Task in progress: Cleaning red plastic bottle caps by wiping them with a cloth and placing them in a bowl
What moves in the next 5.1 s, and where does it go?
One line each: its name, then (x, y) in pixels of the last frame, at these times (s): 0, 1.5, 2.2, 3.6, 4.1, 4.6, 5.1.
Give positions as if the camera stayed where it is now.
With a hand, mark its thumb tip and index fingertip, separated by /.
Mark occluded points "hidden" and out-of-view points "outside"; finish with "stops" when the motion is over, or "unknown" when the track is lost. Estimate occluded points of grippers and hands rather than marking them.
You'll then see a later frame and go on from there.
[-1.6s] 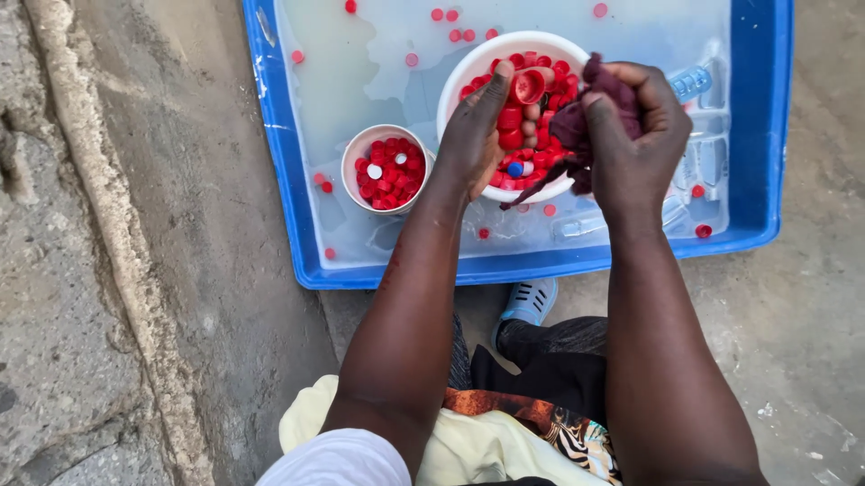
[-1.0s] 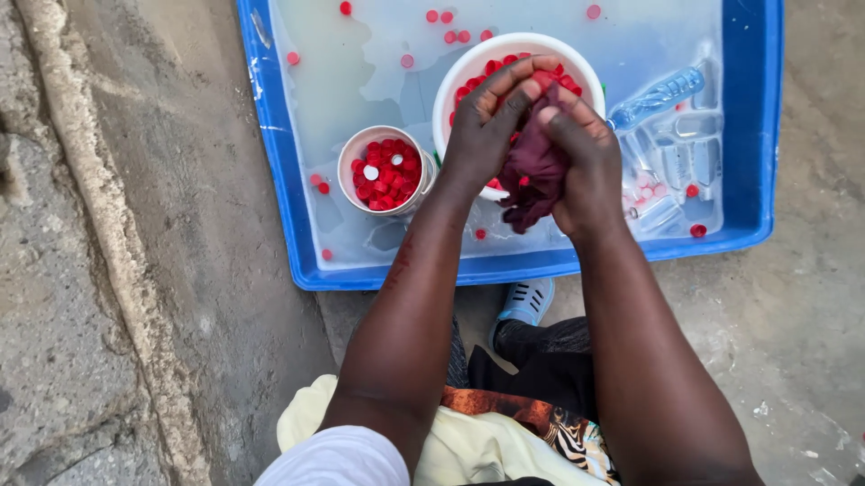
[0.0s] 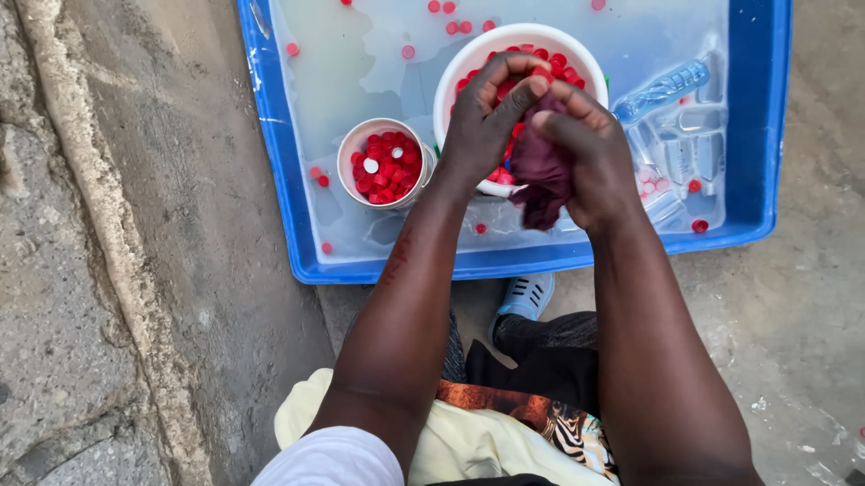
maroon cloth: (543, 162) (532, 149) (552, 136) (549, 129) (564, 127) (561, 135) (541, 153)
handful of red bottle caps: (522, 94) (516, 91) (497, 97) (496, 101) (521, 107) stops
left hand: (540, 81)/(544, 70) (519, 69)/(536, 49) (474, 48)/(525, 88) (495, 85)/(518, 42) (551, 108)/(558, 79) (510, 70)/(544, 56) (526, 79)/(543, 87)
right hand: (537, 122)/(530, 86) (542, 109)/(538, 67) (571, 97)/(573, 84) (539, 114)/(561, 84) (554, 101)/(568, 112) (598, 84)/(592, 61) (528, 125)/(529, 104)

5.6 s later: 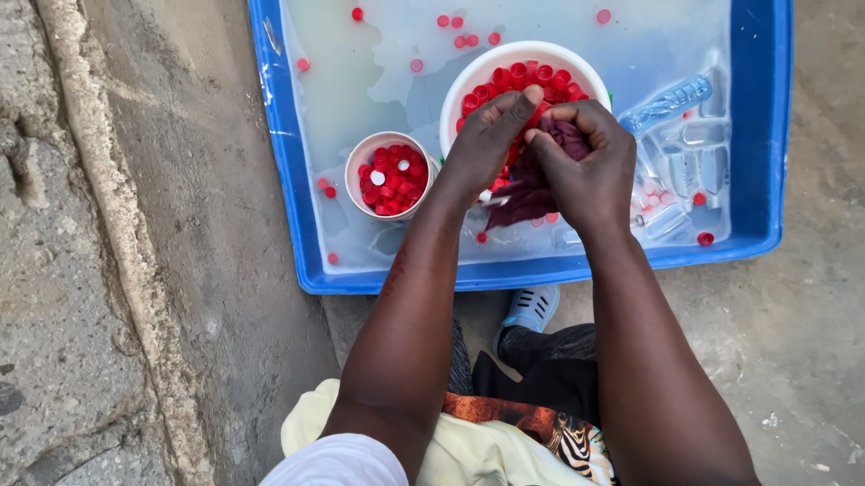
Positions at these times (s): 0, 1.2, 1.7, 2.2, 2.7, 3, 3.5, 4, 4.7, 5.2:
maroon cloth: (543, 165) (550, 159) (544, 170) (565, 162) (559, 170) (555, 150) (545, 148) (543, 146) (560, 154) (585, 133)
handful of red bottle caps: (530, 121) (501, 93) (517, 96) (497, 98) (519, 112) (512, 117) (524, 117) (506, 112) (521, 113) (527, 116)
left hand: (538, 91)/(527, 129) (474, 56)/(520, 62) (495, 67)/(546, 66) (480, 71)/(513, 58) (545, 108)/(546, 87) (550, 115)/(551, 93) (534, 101)/(548, 98) (533, 108)/(539, 95) (540, 125)/(550, 83) (554, 125)/(565, 72)
right hand: (535, 135)/(542, 125) (524, 129)/(533, 114) (525, 131)/(535, 119) (569, 115)/(576, 111) (551, 137)/(551, 114) (532, 162)/(528, 127) (537, 130)/(541, 124) (540, 146)/(537, 123) (541, 127)/(544, 122) (576, 109)/(572, 98)

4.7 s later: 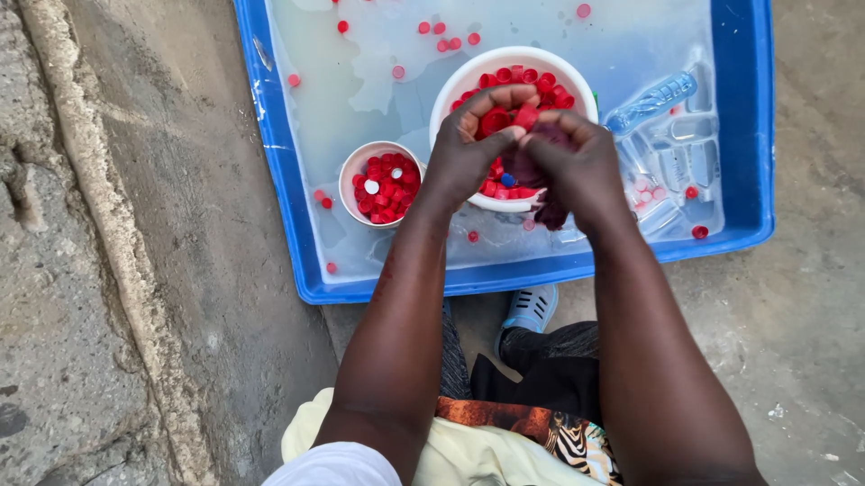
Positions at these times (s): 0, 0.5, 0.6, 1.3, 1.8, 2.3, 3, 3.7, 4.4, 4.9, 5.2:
maroon cloth: (543, 159) (566, 139) (544, 140) (592, 133) (602, 124) (597, 130) (554, 148) (539, 178) (541, 165) (569, 160) (565, 149)
handful of red bottle caps: hidden hidden hidden hidden hidden (518, 143) (500, 145) (509, 148) (518, 135) (532, 137) (527, 130)
left hand: (523, 132)/(529, 91) (536, 132)/(543, 80) (524, 126)/(524, 78) (461, 133)/(473, 122) (507, 154)/(517, 154) (525, 105)/(525, 102) (485, 105)/(500, 98) (528, 116)/(512, 65) (524, 103)/(524, 139) (547, 137)/(557, 100) (537, 126)/(540, 95)
right hand: (523, 134)/(527, 130) (555, 116)/(550, 106) (529, 137)/(519, 128) (618, 93)/(607, 91) (623, 90)/(614, 90) (570, 111)/(574, 100) (551, 115)/(566, 109) (538, 130)/(536, 109) (534, 143)/(527, 127) (578, 107)/(569, 104) (583, 100)/(575, 98)

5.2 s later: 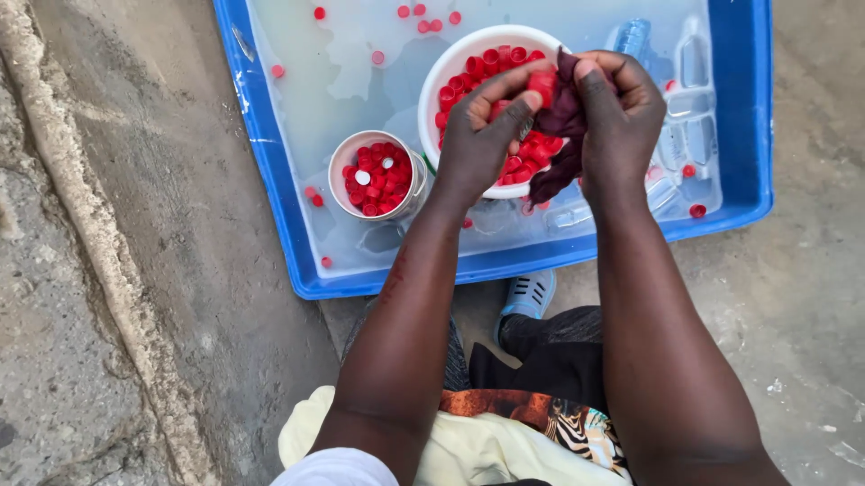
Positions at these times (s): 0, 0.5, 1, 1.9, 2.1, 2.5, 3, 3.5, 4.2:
maroon cloth: (565, 121) (528, 132) (537, 130) (535, 146) (536, 145) (537, 145) (544, 121) (543, 143) (550, 106)
handful of red bottle caps: (524, 103) (499, 108) (516, 96) (501, 93) (512, 91) (516, 114) (519, 107) (523, 94) (522, 115)
left hand: (535, 98)/(537, 64) (496, 66)/(498, 119) (516, 70)/(529, 70) (472, 48)/(523, 64) (474, 38)/(529, 57) (505, 75)/(531, 57) (533, 85)/(549, 63) (525, 80)/(538, 55) (529, 97)/(541, 69)
right hand: (583, 67)/(575, 65) (506, 125)/(502, 106) (518, 101)/(528, 87) (526, 93)/(532, 77) (496, 129)/(509, 116) (532, 88)/(533, 84) (529, 110)/(526, 92) (540, 90)/(539, 90) (541, 85)/(540, 67)

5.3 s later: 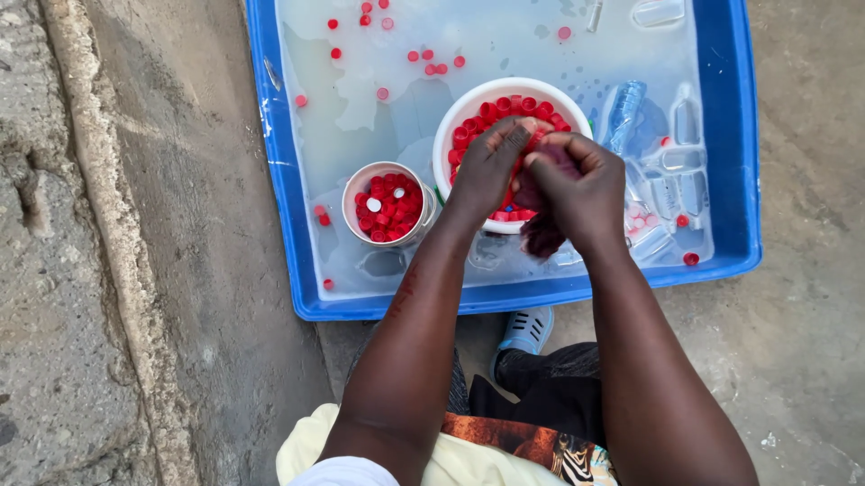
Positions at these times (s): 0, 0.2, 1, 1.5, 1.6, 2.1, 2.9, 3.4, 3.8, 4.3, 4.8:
maroon cloth: (543, 192) (548, 188) (526, 189) (504, 194) (510, 205) (550, 192) (547, 184) (547, 185) (545, 174) (537, 175) (552, 168)
handful of red bottle caps: (527, 151) (526, 158) (523, 146) (466, 122) (463, 125) (517, 146) (523, 137) (525, 142) (493, 128) (477, 123) (503, 144)
left hand: (532, 125)/(547, 125) (539, 129)/(550, 128) (521, 125)/(534, 122) (435, 96)/(473, 82) (434, 96)/(470, 83) (535, 136)/(539, 120) (536, 134)/(544, 118) (541, 129)/(548, 129) (473, 95)/(512, 107) (444, 97)/(485, 91) (485, 111)/(517, 109)
right hand: (526, 162)/(532, 150) (538, 160)/(540, 151) (515, 171)/(512, 152) (483, 188)/(485, 175) (481, 191)/(486, 185) (541, 145)/(544, 138) (524, 147)/(527, 131) (535, 147)/(535, 135) (537, 146)/(546, 129) (509, 161)/(538, 142) (520, 164)/(529, 146)

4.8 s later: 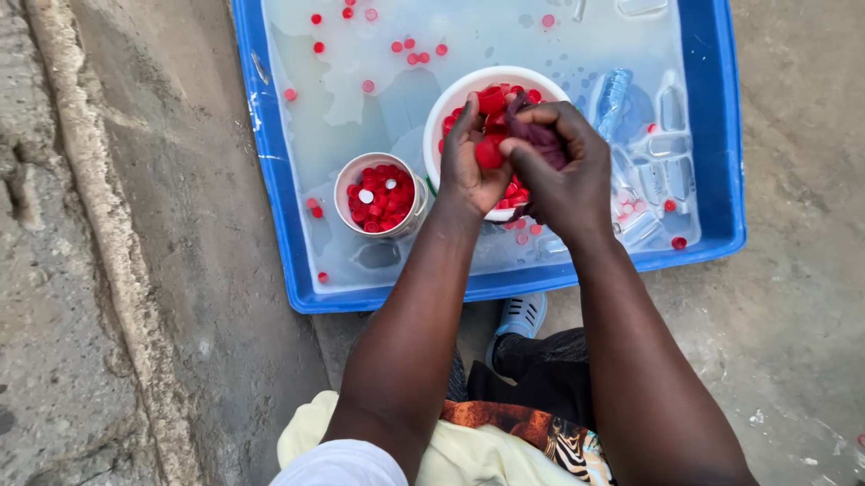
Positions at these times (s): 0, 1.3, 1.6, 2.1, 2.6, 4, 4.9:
maroon cloth: (539, 146) (554, 161) (568, 152) (536, 169) (538, 163) (528, 179) (534, 141)
handful of red bottle caps: (492, 127) (489, 119) (511, 149) (500, 118) (505, 125) (492, 125) (500, 115)
left hand: (473, 94)/(504, 92) (484, 104)/(493, 81) (520, 113)/(544, 109) (515, 130)/(525, 102) (531, 118)/(539, 107) (515, 115)/(523, 105) (495, 103)/(505, 73)
right hand: (508, 143)/(516, 125) (561, 124)/(569, 118) (562, 126)/(571, 121) (530, 132)/(525, 117) (537, 132)/(536, 127) (521, 146)/(508, 129) (516, 141)/(521, 125)

